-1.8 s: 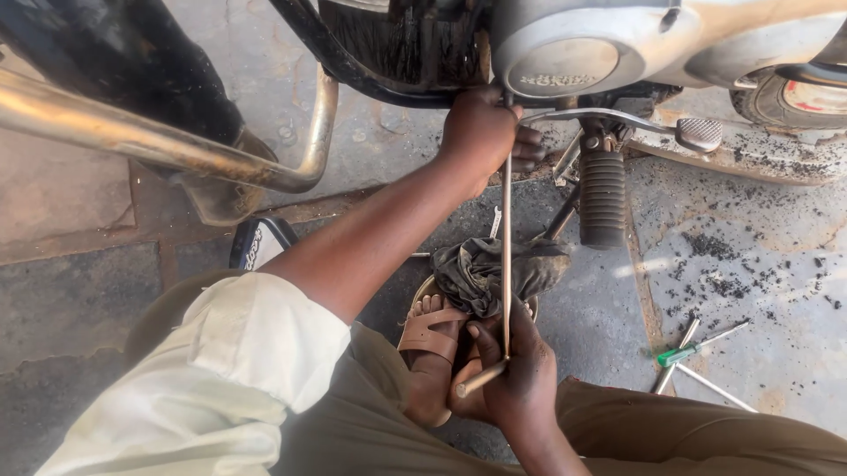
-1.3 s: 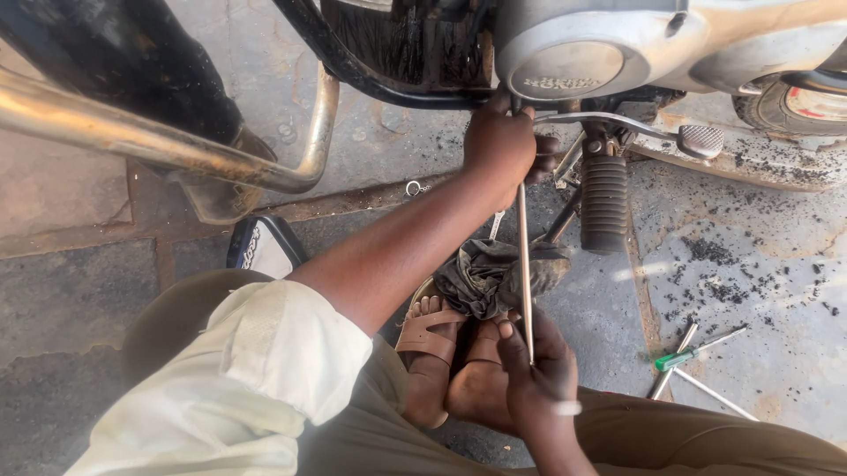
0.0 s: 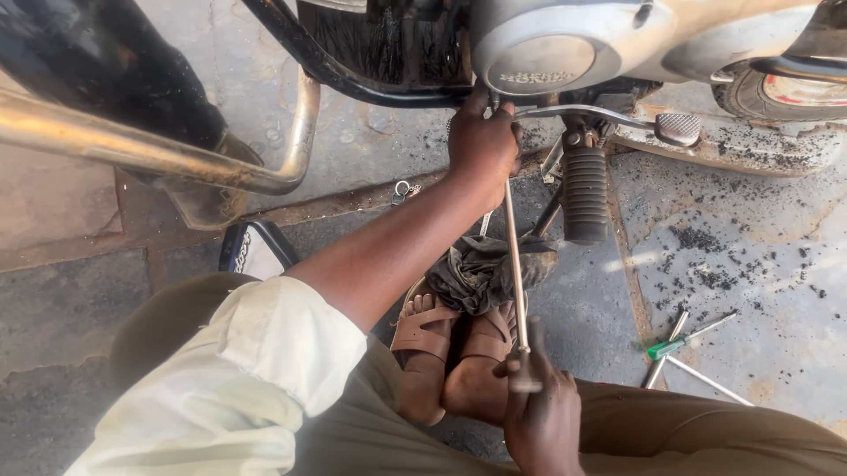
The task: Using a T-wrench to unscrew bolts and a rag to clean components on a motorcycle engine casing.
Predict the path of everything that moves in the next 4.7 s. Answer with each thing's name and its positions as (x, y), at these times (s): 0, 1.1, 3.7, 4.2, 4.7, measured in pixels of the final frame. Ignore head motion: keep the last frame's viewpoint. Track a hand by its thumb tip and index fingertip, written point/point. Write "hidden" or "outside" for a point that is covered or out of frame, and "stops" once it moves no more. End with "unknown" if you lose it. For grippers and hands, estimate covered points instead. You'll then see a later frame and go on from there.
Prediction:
long steel T-handle wrench: (513, 251) (510, 239) (474, 243) (471, 264) (472, 252)
left hand: (507, 117)/(484, 72) (507, 115)/(483, 76) (492, 114)/(488, 101) (477, 135)/(475, 141) (473, 123)/(464, 102)
right hand: (515, 363)/(549, 320) (527, 345)/(488, 353) unknown

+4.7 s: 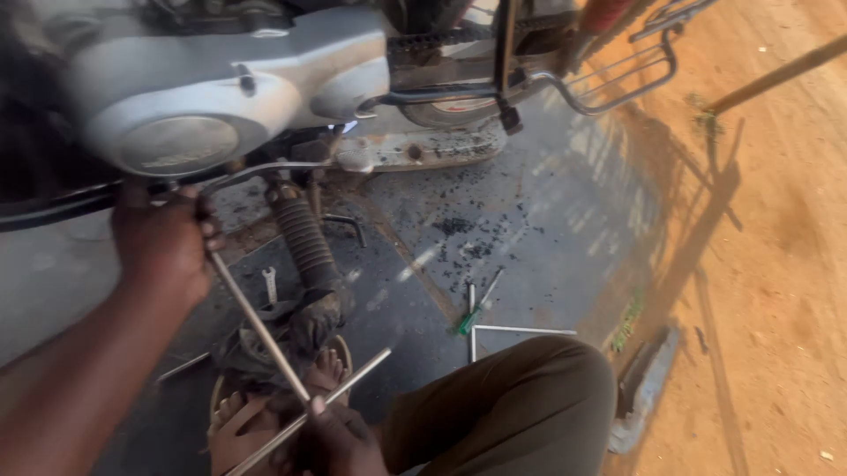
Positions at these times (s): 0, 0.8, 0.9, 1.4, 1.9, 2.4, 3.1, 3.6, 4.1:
long steel T-handle wrench: (251, 317) (284, 305) (277, 306) (281, 310) (281, 303) (277, 302) stops
left hand: (188, 193)/(169, 175) (222, 187)/(191, 155) (219, 187)/(185, 153) (220, 189)/(182, 156) (221, 189)/(178, 157) (223, 193)/(177, 158) (221, 189)/(174, 152) (213, 199)/(175, 148) (213, 200)/(179, 149)

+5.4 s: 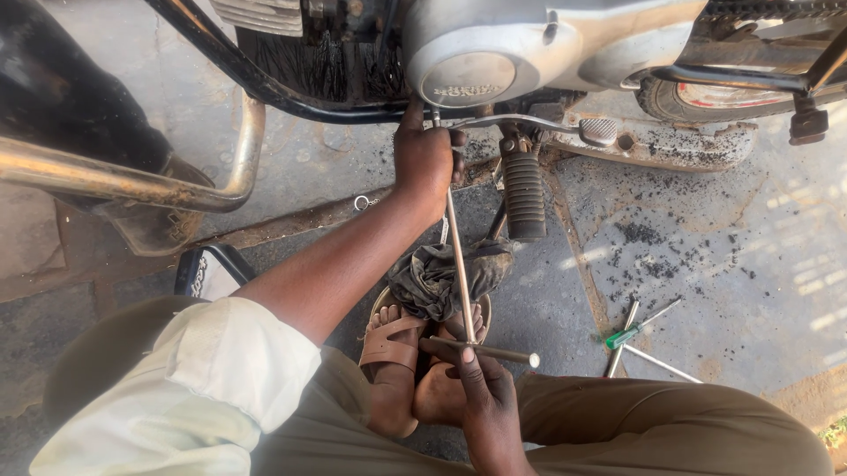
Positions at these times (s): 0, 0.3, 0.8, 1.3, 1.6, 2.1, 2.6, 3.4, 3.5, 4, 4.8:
right hand: (466, 348)/(437, 347) (474, 351)/(440, 340) (431, 397)/(429, 385) (475, 356)/(515, 340) (469, 358)/(497, 328) (485, 351)/(453, 358) (467, 365)/(501, 356) (487, 349)/(476, 360) (501, 340)/(477, 365) (479, 368)/(519, 324) (513, 336)/(489, 359)

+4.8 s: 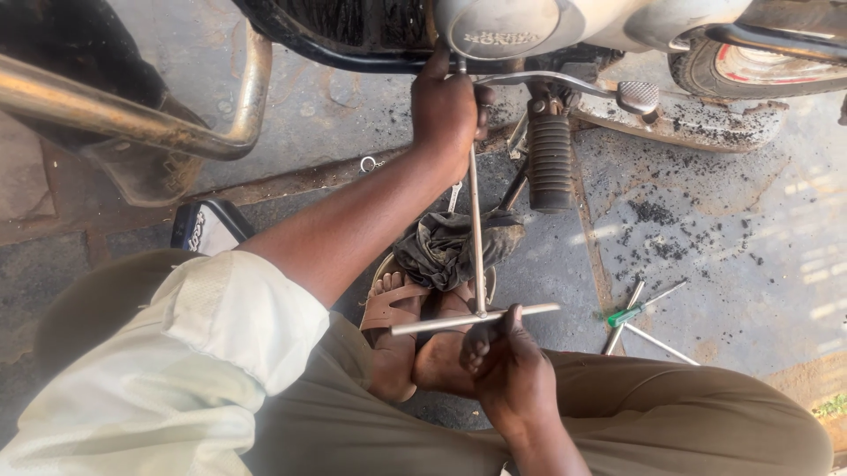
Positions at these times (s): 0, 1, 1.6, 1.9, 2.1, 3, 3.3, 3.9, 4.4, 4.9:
right hand: (523, 310)/(496, 332) (456, 335)/(524, 298) (508, 320)/(473, 322) (468, 334)/(520, 294) (482, 327)/(497, 300) (475, 333)/(518, 297) (463, 328)/(491, 295) (489, 313)/(482, 332) (507, 307)/(466, 310) (487, 327)/(531, 293)

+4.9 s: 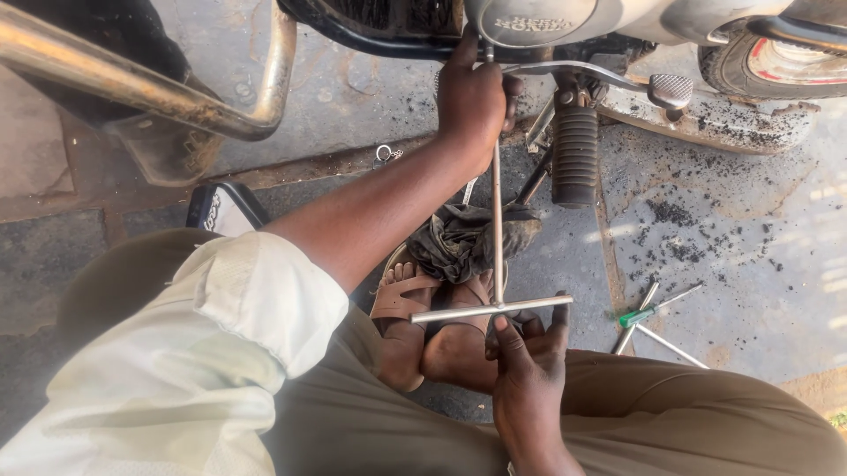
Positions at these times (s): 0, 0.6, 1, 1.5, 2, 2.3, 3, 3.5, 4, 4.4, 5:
right hand: (508, 324)/(553, 293) (525, 306)/(508, 316) (499, 321)/(565, 294) (492, 319)/(522, 285) (519, 315)/(527, 295) (503, 313)/(509, 287) (508, 322)/(592, 300) (516, 324)/(623, 294) (473, 334)/(552, 284) (421, 367)/(438, 329) (510, 324)/(593, 278)

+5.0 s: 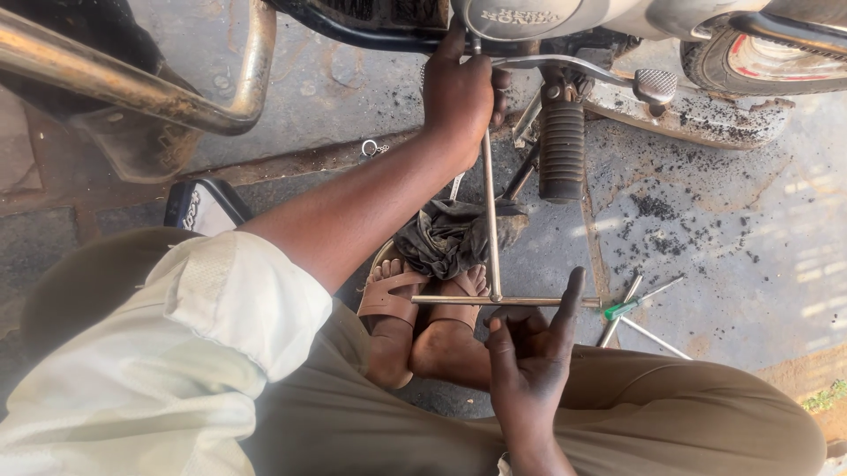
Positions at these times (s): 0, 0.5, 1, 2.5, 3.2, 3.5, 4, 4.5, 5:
long steel T-handle wrench: (488, 185) (484, 189) (486, 190) (491, 188) (479, 186) (485, 193) (508, 191) (499, 192) (506, 193)
left hand: (486, 63)/(478, 17) (482, 68)/(472, 20) (483, 70)/(481, 24) (481, 81)/(469, 18) (482, 78)/(490, 25) (490, 62)/(506, 51) (501, 81)/(495, 37) (498, 90)/(489, 35) (499, 88)/(486, 29)
right hand: (497, 322)/(579, 276) (478, 325)/(581, 283) (491, 305)/(446, 307) (489, 311)/(532, 289) (498, 312)/(483, 293) (494, 310)/(492, 281) (521, 300)/(529, 278) (508, 304)/(493, 303) (494, 304)/(485, 303)

